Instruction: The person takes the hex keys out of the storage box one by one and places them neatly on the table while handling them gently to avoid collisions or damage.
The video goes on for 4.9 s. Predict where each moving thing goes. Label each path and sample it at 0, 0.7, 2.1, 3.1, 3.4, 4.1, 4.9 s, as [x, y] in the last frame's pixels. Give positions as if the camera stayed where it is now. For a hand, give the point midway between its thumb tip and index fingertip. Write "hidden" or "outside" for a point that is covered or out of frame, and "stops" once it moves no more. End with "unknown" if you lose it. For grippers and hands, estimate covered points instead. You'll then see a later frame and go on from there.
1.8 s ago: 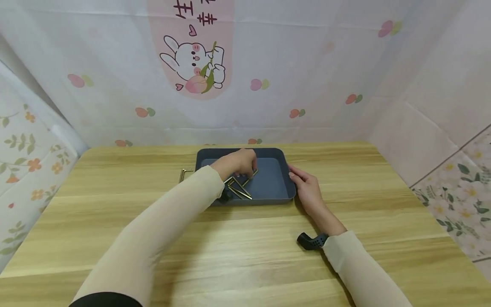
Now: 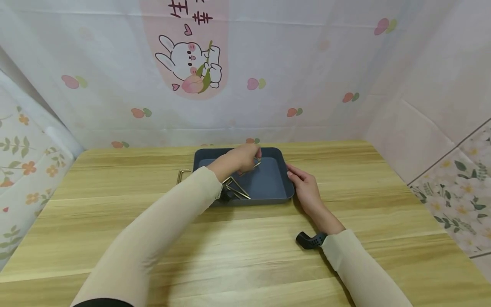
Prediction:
brass hex key: [255, 166] [244, 165] [205, 148] [180, 156] [178, 163] [178, 172] [178, 176]
left hand: [258, 162] [250, 160] [212, 142] [184, 152] [181, 157] [178, 168] [179, 170]

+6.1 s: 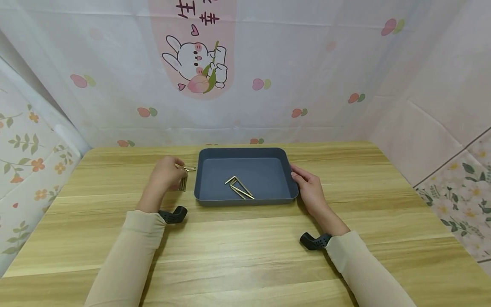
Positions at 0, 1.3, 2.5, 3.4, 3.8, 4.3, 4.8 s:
brass hex key: [241, 183] [241, 183] [241, 183] [241, 183] [244, 181] [251, 174] [253, 176]
left hand: [187, 169] [187, 166] [223, 169] [240, 176] [250, 175] [255, 173] [258, 173]

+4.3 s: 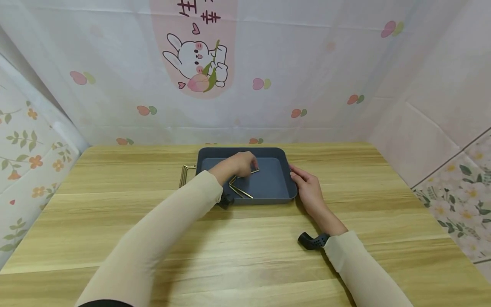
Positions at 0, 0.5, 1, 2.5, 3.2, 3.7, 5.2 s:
brass hex key: [250, 173] [252, 176] [257, 173] [254, 162] [241, 155] [226, 155] [186, 148]
left hand: [254, 172] [257, 173] [258, 173] [255, 163] [245, 156] [234, 153] [190, 142]

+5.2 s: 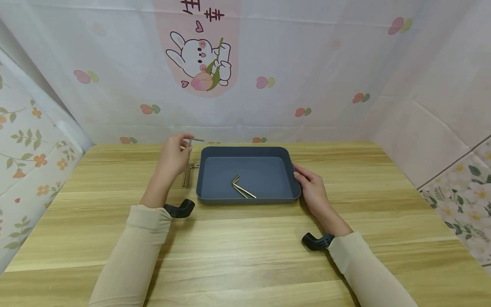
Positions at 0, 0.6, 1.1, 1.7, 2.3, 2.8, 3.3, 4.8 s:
brass hex key: [189, 148] [185, 157] [184, 163] [185, 171] [184, 174] [183, 175] hidden [183, 173]
left hand: [193, 142] [188, 152] [187, 156] [186, 160] [185, 163] [186, 161] [201, 156] [252, 182]

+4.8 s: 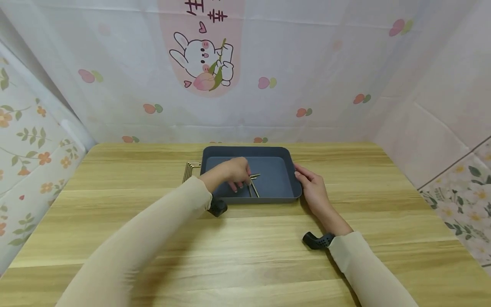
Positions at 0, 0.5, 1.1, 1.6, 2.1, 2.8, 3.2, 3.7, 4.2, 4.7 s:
brass hex key: [250, 183] [249, 186] [242, 186] [238, 185] [238, 178] [225, 166] [217, 165] [198, 158] [186, 155] [182, 165]
left hand: [253, 182] [256, 180] [250, 179] [248, 174] [246, 173] [233, 163] [224, 159] [204, 151] [190, 149] [185, 157]

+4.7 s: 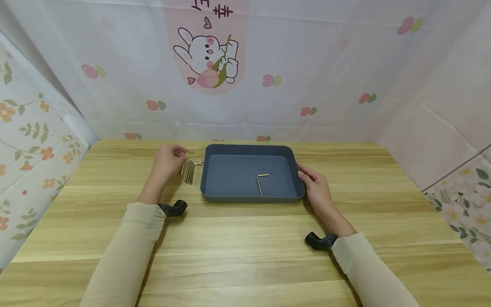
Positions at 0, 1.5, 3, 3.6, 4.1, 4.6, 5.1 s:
left hand: [187, 155] [188, 162] [226, 163] [253, 182] [264, 182] [256, 176] [257, 174]

